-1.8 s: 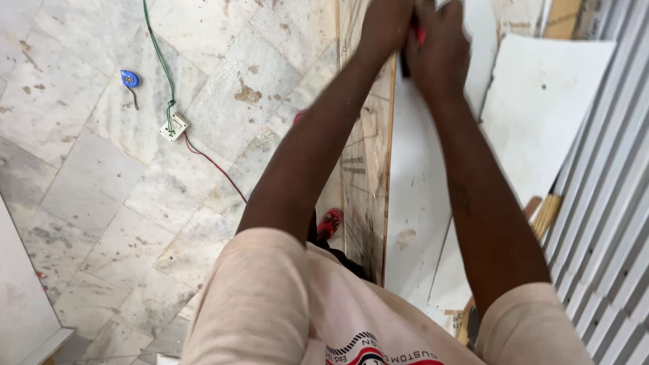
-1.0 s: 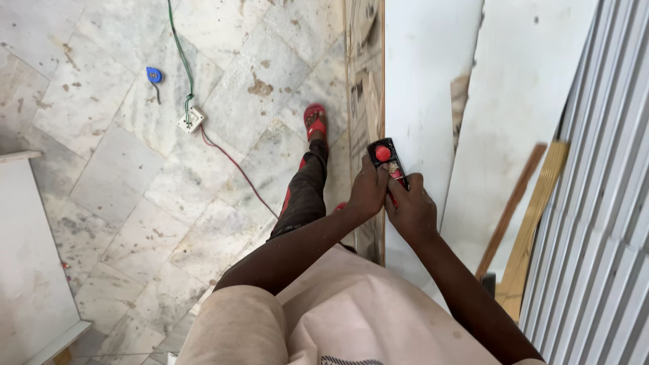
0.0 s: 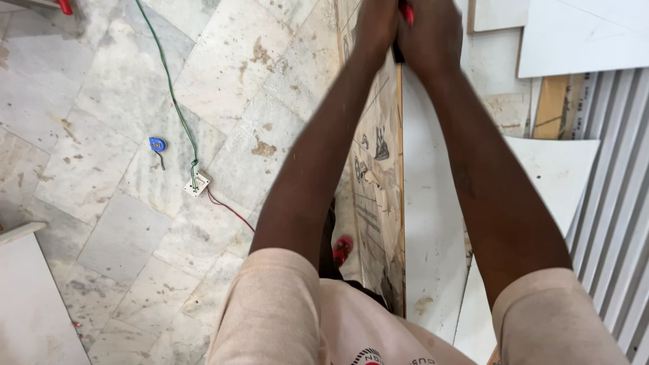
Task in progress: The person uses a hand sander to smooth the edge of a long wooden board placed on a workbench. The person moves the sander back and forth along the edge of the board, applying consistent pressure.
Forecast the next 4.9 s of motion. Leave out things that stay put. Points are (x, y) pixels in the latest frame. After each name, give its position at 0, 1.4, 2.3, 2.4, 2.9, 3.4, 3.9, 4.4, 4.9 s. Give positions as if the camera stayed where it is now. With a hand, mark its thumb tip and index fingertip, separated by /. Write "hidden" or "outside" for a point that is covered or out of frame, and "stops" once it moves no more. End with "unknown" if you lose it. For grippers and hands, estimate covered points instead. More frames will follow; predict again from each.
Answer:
black hand plane with red knob: (405, 12) outside (417, 122) (416, 161) (425, 17) outside outside (395, 159) (399, 161)
left hand: outside outside (410, 119)/(401, 95) (410, 158)/(398, 137) (413, 5)/outside outside outside (392, 154)/(380, 137) (389, 157)/(380, 137)
right hand: (396, 12)/outside outside (419, 145)/(422, 122) (414, 184)/(417, 165) (418, 49)/(426, 20) outside outside (398, 186)/(401, 164) (397, 187)/(399, 169)

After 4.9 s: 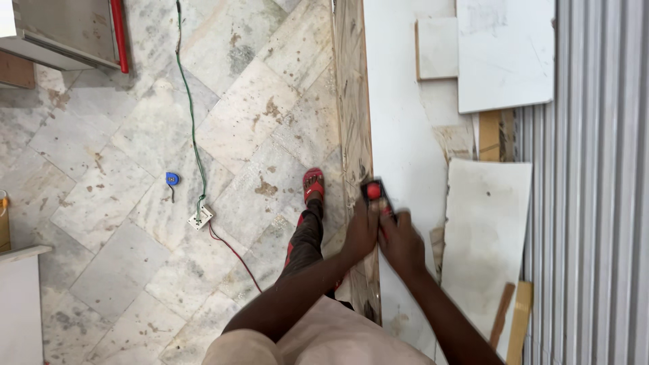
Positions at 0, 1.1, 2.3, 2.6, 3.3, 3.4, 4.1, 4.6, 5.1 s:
black hand plane with red knob: (381, 211) (369, 172) (364, 199) (363, 294) (377, 267) (380, 222) (390, 57) (374, 221) (379, 127)
left hand: (374, 206)/(369, 193) (364, 164)/(358, 156) (357, 187)/(353, 187) (361, 291)/(356, 284) (371, 263)/(369, 255) (372, 218)/(371, 209) (386, 46)/(377, 46) (373, 223)/(365, 220) (374, 122)/(372, 124)
right hand: (380, 231)/(381, 217) (367, 193)/(373, 179) (358, 219)/(363, 204) (360, 321)/(366, 305) (372, 287)/(379, 273) (376, 243)/(382, 227) (387, 68)/(392, 52) (374, 240)/(379, 226) (375, 143)/(381, 128)

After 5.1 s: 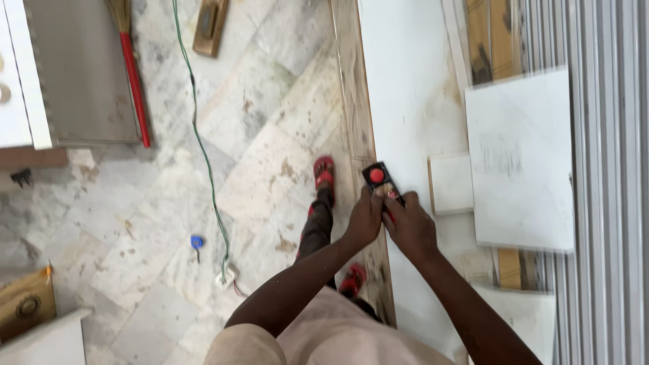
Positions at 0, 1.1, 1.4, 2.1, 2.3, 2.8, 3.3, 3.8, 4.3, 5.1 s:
black hand plane with red knob: (384, 196) (388, 119) (394, 207) (389, 21) outside (394, 47) (394, 211) (378, 51) (373, 62) (391, 222)
left hand: (379, 192)/(378, 189) (383, 117)/(376, 105) (387, 204)/(379, 199) (380, 15)/(378, 17) outside (388, 38)/(380, 42) (390, 212)/(381, 209) (371, 46)/(367, 55) (366, 58)/(361, 66) (386, 227)/(376, 222)
right hand: (383, 214)/(387, 199) (390, 139)/(390, 116) (390, 224)/(391, 207) (388, 47)/(392, 23) outside (393, 68)/(399, 45) (390, 231)/(394, 214) (378, 71)/(381, 48) (373, 85)/(376, 64) (388, 241)/(393, 227)

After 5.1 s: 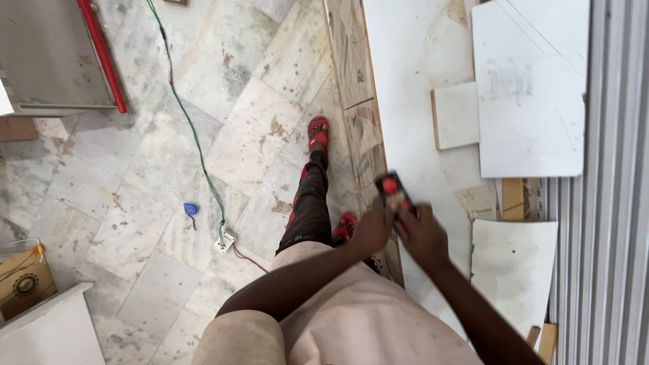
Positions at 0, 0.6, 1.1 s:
black hand plane with red knob: (398, 204) (377, 28) (334, 144)
left hand: (392, 209)/(383, 204) (350, 2)/(360, 4) (321, 120)/(324, 135)
right hand: (396, 224)/(400, 210) (371, 27)/(379, 8) (349, 146)/(325, 142)

